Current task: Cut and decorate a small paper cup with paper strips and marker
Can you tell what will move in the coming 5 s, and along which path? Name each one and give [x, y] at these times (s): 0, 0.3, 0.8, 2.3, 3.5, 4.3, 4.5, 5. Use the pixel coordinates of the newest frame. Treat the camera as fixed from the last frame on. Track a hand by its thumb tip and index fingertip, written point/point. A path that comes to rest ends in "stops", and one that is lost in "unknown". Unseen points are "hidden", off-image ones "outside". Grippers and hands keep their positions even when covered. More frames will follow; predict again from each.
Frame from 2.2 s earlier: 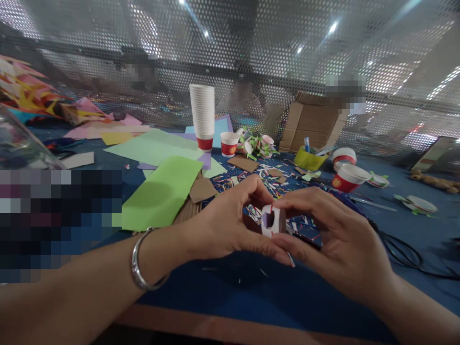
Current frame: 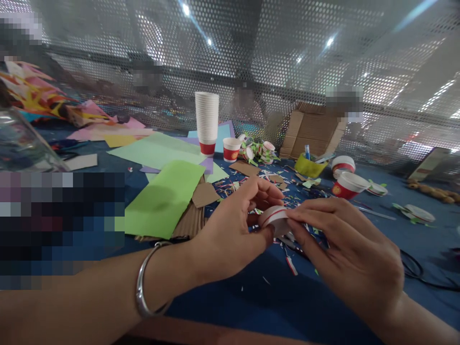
small white paper cup craft with purple strip: [275, 220] [276, 220] [278, 219] [283, 223] [272, 220] [270, 227] stops
left hand: [288, 230]/[280, 204] [287, 229]/[283, 206] [293, 217]/[280, 204] [280, 220]/[276, 211] [276, 211]/[267, 194] [278, 220]/[273, 198] [274, 219]/[272, 197] [285, 221]/[277, 201]
right hand: [296, 221]/[289, 218] [296, 220]/[292, 219] [294, 226]/[290, 224] [299, 239]/[289, 232] [303, 211]/[301, 209] [297, 212]/[296, 220] [294, 213]/[292, 224] [286, 221]/[284, 225]

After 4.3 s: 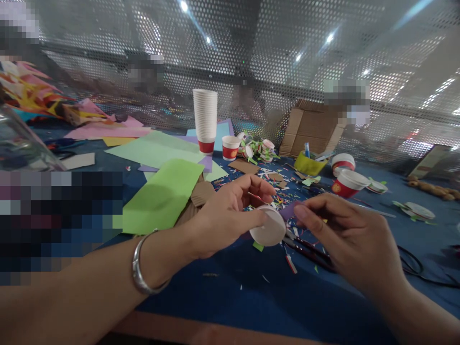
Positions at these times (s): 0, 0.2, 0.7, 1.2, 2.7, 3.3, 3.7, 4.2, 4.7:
small white paper cup craft with purple strip: [268, 225] [266, 223] [265, 224] [264, 223] [264, 240] [257, 209] [267, 214] [264, 208] [259, 202]
left hand: [276, 218]/[271, 197] [272, 217]/[270, 195] [283, 220]/[275, 199] [281, 213]/[271, 196] [277, 230]/[274, 210] [269, 195]/[253, 187] [284, 202]/[261, 192] [278, 203]/[273, 200] [273, 196]/[263, 192]
right hand: [296, 210]/[295, 218] [292, 211]/[291, 222] [285, 219]/[282, 224] [287, 224]/[283, 223] [286, 234]/[281, 242] [279, 225]/[280, 232] [276, 221]/[282, 235] [277, 216]/[279, 232] [265, 230]/[271, 242]

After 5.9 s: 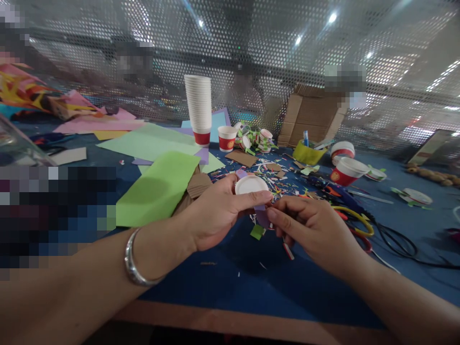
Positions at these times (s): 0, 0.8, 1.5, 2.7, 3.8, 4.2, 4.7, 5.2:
small white paper cup craft with purple strip: [252, 191] [252, 190] [251, 188] [251, 191] [261, 203] [252, 187] [232, 161] [246, 172]
left hand: [284, 191]/[268, 189] [280, 193]/[260, 177] [280, 191]/[261, 175] [280, 190]/[267, 188] [295, 225]/[279, 188] [280, 203]/[269, 174] [256, 166]/[242, 151] [266, 182]/[251, 159]
right hand: [264, 213]/[277, 232] [264, 215]/[272, 232] [263, 214]/[276, 234] [267, 213]/[269, 226] [270, 220]/[264, 199] [278, 213]/[276, 197] [316, 173]/[316, 174] [314, 200]/[320, 205]

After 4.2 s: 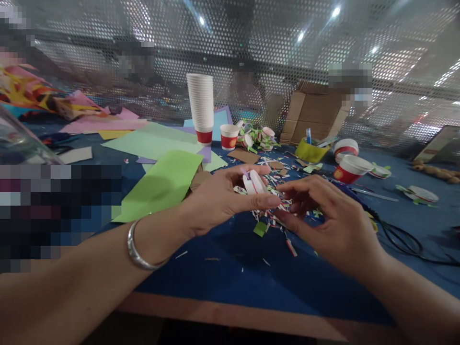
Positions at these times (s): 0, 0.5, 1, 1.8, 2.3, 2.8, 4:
small white paper cup craft with purple strip: [254, 184] [235, 159] [248, 170] [253, 174] [275, 245] [261, 257] [261, 257]
orange-red marker: [312, 195] [312, 195] [312, 195] [316, 196] [326, 181] hidden hidden
left hand: [283, 199]/[271, 171] [259, 164]/[244, 148] [269, 179]/[254, 157] [274, 183]/[257, 161] [295, 286]/[280, 241] [295, 227]/[281, 219] [248, 291]/[257, 232]
right hand: [280, 210]/[278, 194] [319, 170]/[318, 171] [316, 198]/[323, 203] [309, 196]/[319, 200] [321, 169]/[323, 171] [293, 190]/[296, 195] [290, 231]/[284, 228]

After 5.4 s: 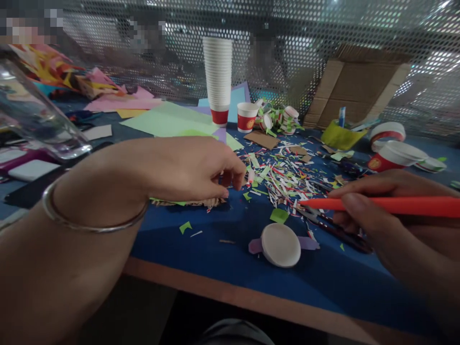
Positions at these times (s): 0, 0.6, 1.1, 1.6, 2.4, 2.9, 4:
orange-red marker: [385, 205] [396, 202] [406, 199] [441, 161] [422, 166] [416, 169] [410, 173]
small brown cardboard disc: hidden hidden hidden hidden [219, 200] [219, 199] [284, 237]
stack of brown cardboard pieces: [190, 201] [190, 201] [190, 201] [190, 201] [205, 163] [213, 143] [213, 143]
left hand: [221, 198]/[235, 192] [241, 187]/[240, 180] [252, 183]/[256, 182] [235, 187]/[244, 195] unknown
right hand: [340, 194]/[337, 200] [351, 189]/[343, 196] [355, 185]/[348, 193] [405, 150]/[392, 152] [385, 155]/[375, 155] [379, 159]/[370, 159] [365, 165]/[359, 169]

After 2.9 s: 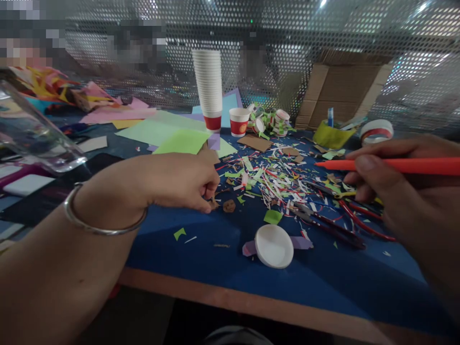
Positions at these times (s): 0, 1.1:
small brown cardboard disc: [213, 204] [276, 239]
left hand: [207, 207]/[205, 201] [281, 238]/[285, 246]
right hand: [360, 158]/[353, 158] [348, 164]/[343, 168]

